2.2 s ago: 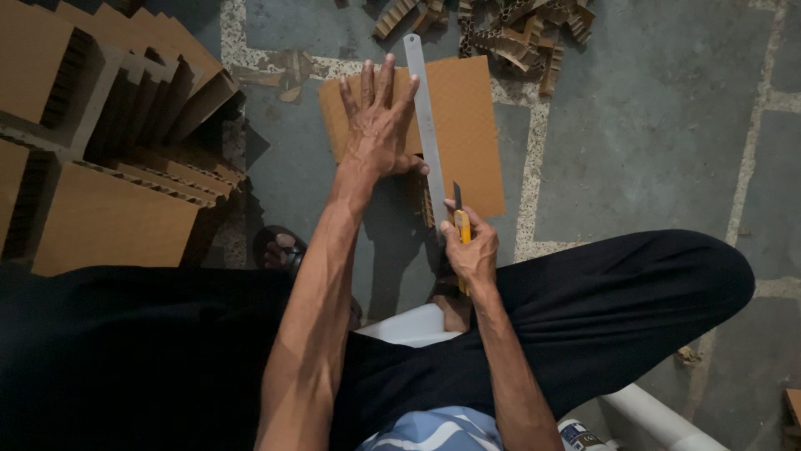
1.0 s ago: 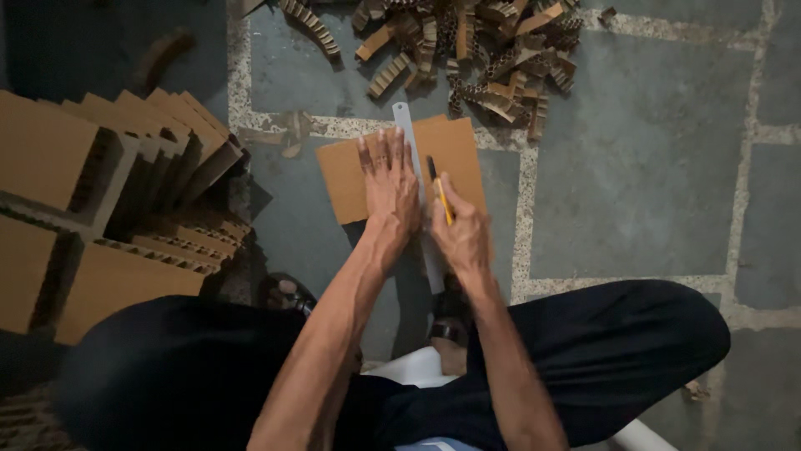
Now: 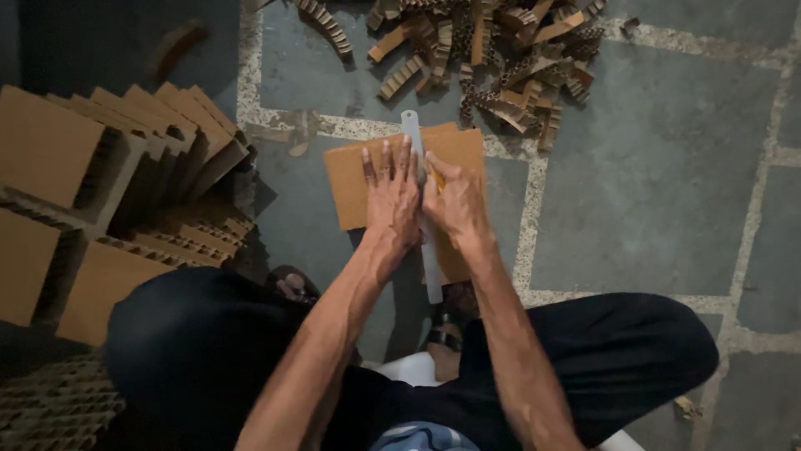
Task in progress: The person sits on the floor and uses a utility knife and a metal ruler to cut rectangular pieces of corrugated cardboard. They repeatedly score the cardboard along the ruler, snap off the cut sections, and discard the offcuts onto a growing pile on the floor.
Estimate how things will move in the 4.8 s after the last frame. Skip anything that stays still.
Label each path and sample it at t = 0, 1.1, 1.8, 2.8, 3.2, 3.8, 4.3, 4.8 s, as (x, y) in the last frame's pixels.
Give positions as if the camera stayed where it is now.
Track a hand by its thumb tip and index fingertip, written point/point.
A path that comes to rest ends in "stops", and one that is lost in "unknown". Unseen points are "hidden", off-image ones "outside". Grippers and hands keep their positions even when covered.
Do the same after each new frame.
metal ruler: (423, 207) (431, 202) (458, 181) stops
yellow utility knife: (437, 180) (480, 344) (488, 285) (448, 178) (447, 164) (461, 235) (465, 292) (454, 301)
left hand: (414, 239)/(410, 152) (425, 236)/(421, 144) (409, 211)/(398, 122) (408, 216)/(399, 133) (406, 217)/(398, 131) stops
right hand: (434, 179)/(428, 154) (468, 320)/(474, 299) (476, 259)/(485, 265) (445, 173)/(449, 155) (445, 160)/(445, 144) (465, 238)/(452, 231) (465, 297)/(459, 272) (453, 295)/(453, 275)

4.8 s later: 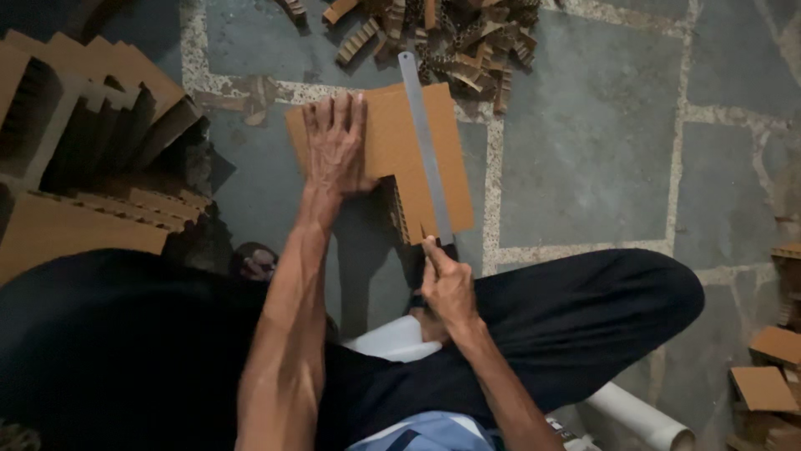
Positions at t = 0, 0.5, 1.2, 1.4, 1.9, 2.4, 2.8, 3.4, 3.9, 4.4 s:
metal ruler: (427, 148) (427, 148) (427, 148) (427, 148) (427, 148) (427, 148) (422, 149) (423, 125) (409, 117) (411, 109)
yellow utility knife: (432, 263) (428, 268) (404, 149) (399, 143) (398, 147) (426, 232) (453, 247) (438, 242) (444, 217) (394, 144)
L-shaped honeycomb cardboard piece: (393, 144) (393, 144) (393, 144) (393, 144) (393, 144) (393, 144) (393, 143) (369, 132) (361, 142) (365, 146)
left hand: (371, 180)/(357, 95) (380, 175)/(358, 93) (367, 175)/(356, 96) (374, 179)/(356, 98) (369, 182)/(355, 97) (371, 176)/(352, 96) (372, 176)/(348, 92) (410, 214)/(327, 151) (362, 230)/(365, 162) (390, 245)/(369, 159)
right hand: (430, 258)/(428, 237) (423, 262)/(424, 240) (396, 141)/(402, 122) (396, 145)/(399, 123) (397, 148)/(394, 130) (423, 233)/(419, 213) (436, 227)/(451, 229) (422, 211)/(421, 205) (426, 196)/(434, 190) (382, 129)/(388, 124)

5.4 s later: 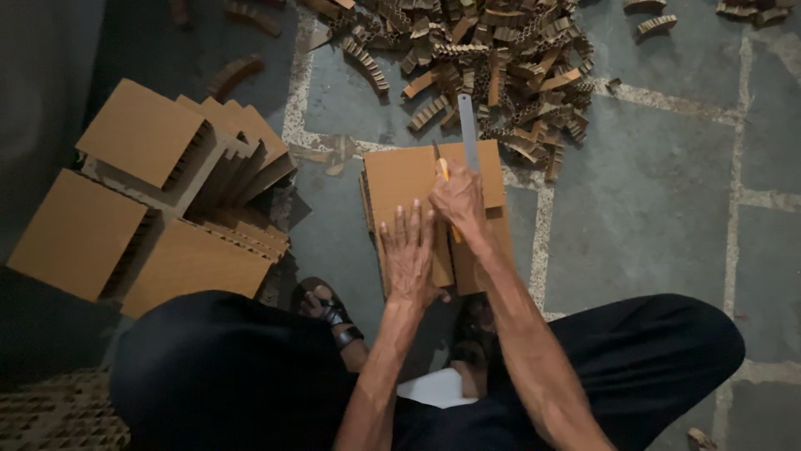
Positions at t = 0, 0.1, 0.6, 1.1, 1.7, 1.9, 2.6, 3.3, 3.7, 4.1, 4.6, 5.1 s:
metal ruler: (473, 173) (473, 173) (473, 173) (473, 173) (474, 183) (475, 180) (446, 195) (445, 195) (444, 195) (445, 196) (443, 198) (443, 209)
yellow utility knife: (446, 182) (445, 182) (439, 170) (449, 230) (491, 244) (485, 233) (464, 247) (463, 249) (463, 248) (462, 249) (462, 249) (464, 221)
left hand: (446, 298)/(427, 211) (446, 298)/(428, 211) (446, 292)/(428, 214) (437, 285)/(428, 214) (439, 262)/(421, 209) (440, 226)/(417, 160) (442, 235)/(420, 149) (440, 236)/(431, 155) (441, 237)/(435, 162) (439, 238)/(434, 162) (436, 234)/(432, 163) (427, 222)/(432, 165)
right hand: (438, 172)/(440, 177) (436, 169)/(437, 176) (432, 168)/(447, 171) (447, 235)/(450, 215) (478, 235)/(491, 229) (472, 222)/(482, 219) (453, 241)/(459, 229) (451, 242)/(458, 229) (452, 242)/(458, 230) (449, 241)/(457, 228) (448, 244)/(454, 233) (463, 220)/(469, 203)

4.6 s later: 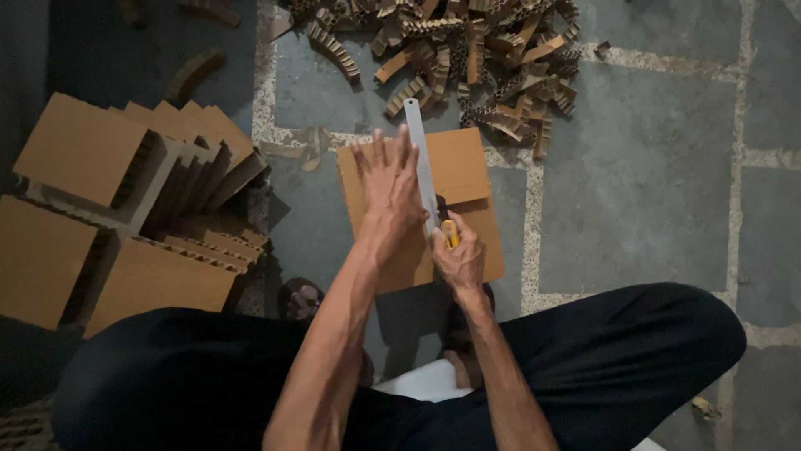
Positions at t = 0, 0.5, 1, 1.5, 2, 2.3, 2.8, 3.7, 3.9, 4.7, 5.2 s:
metal ruler: (425, 183) (427, 193) (428, 194) (428, 195) (428, 193) (428, 191) (464, 174) stops
yellow utility knife: (451, 234) (452, 204) (438, 176) (440, 179) (475, 266) (455, 250) (473, 213) (447, 171) (451, 175) (461, 222) (465, 224)
left hand: (423, 220)/(414, 146) (413, 208)/(414, 148) (418, 206)/(417, 153) (415, 219)/(413, 155) (420, 222)/(415, 147) (421, 217)/(412, 143) (425, 293)/(405, 200) (441, 287)/(414, 196) (439, 283)/(414, 196) (438, 284)/(415, 202) (440, 290)/(416, 200)
right hand: (436, 229)/(442, 218) (450, 204)/(456, 185) (435, 167)/(433, 156) (439, 180)/(430, 175) (462, 253)/(469, 240) (435, 239)/(451, 230) (467, 200)/(480, 178) (436, 149)/(435, 136) (441, 160)/(441, 144) (452, 212)/(452, 194) (457, 215)/(458, 199)

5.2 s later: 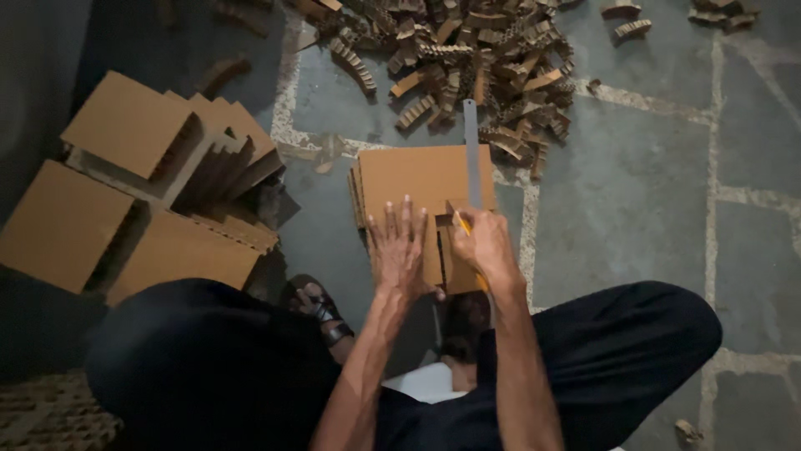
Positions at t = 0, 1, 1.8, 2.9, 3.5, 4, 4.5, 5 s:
yellow utility knife: (467, 234) (437, 183) (488, 243) hidden (505, 246) stops
L-shaped honeycomb cardboard piece: (421, 203) (421, 203) (421, 203) (403, 163) (430, 262) (429, 294) (427, 324) (425, 329)
left hand: (438, 298)/(420, 210) (440, 296)/(421, 211) (439, 294)/(418, 209) (387, 226)/(386, 212) (414, 278)/(402, 250) (428, 314)/(408, 289) (424, 336)/(422, 322) (418, 345)/(387, 301)
right hand: (459, 225)/(460, 211) (433, 170)/(434, 170) (473, 241)/(484, 225) (468, 239)/(467, 217) (541, 258)/(522, 236) (544, 273)/(541, 242) (508, 278)/(469, 257) (489, 300)/(468, 278)

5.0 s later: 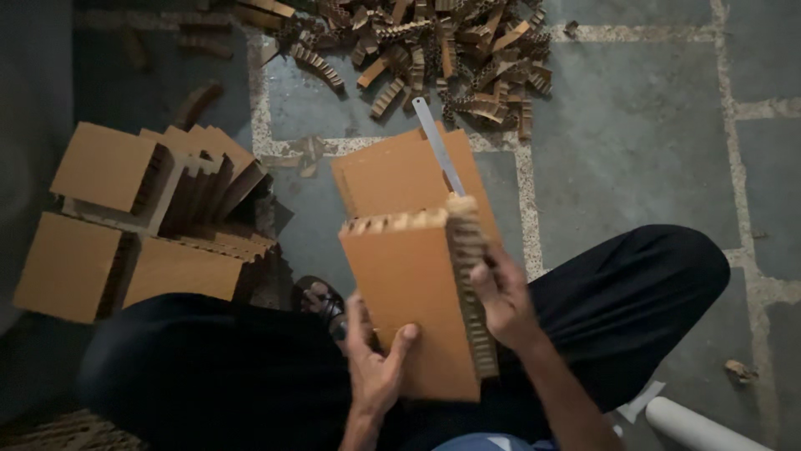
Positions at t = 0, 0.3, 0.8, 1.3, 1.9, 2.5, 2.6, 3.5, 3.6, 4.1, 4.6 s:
L-shaped honeycomb cardboard piece: (417, 304) (455, 277) (469, 288) (460, 288) (449, 304) (431, 282) (434, 284) (435, 282) (433, 283) (427, 289) (427, 290)
long honeycomb cardboard strip: hidden (431, 322) (447, 334) (452, 297) (442, 296) (440, 276) (439, 271) (524, 106) (514, 16) hidden hidden
left hand: (414, 321)/(382, 285) (429, 378)/(398, 312) (455, 375)/(443, 351) (458, 364)/(445, 344) (453, 355)/(441, 334) (432, 336)/(430, 312) (418, 342)/(412, 312) (426, 341)/(415, 320) (421, 339)/(410, 319) (425, 349)/(411, 336) (431, 344)/(422, 306)
right hand: (475, 266)/(456, 249) (467, 330)/(439, 298) (441, 337)/(434, 322) (445, 295)/(435, 289) (464, 315)/(443, 283) (454, 295)/(455, 244) (466, 313)/(470, 232) (508, 175)/(525, 158) (511, 157)/(580, 109) (473, 271)/(466, 249) (455, 238)/(456, 232)

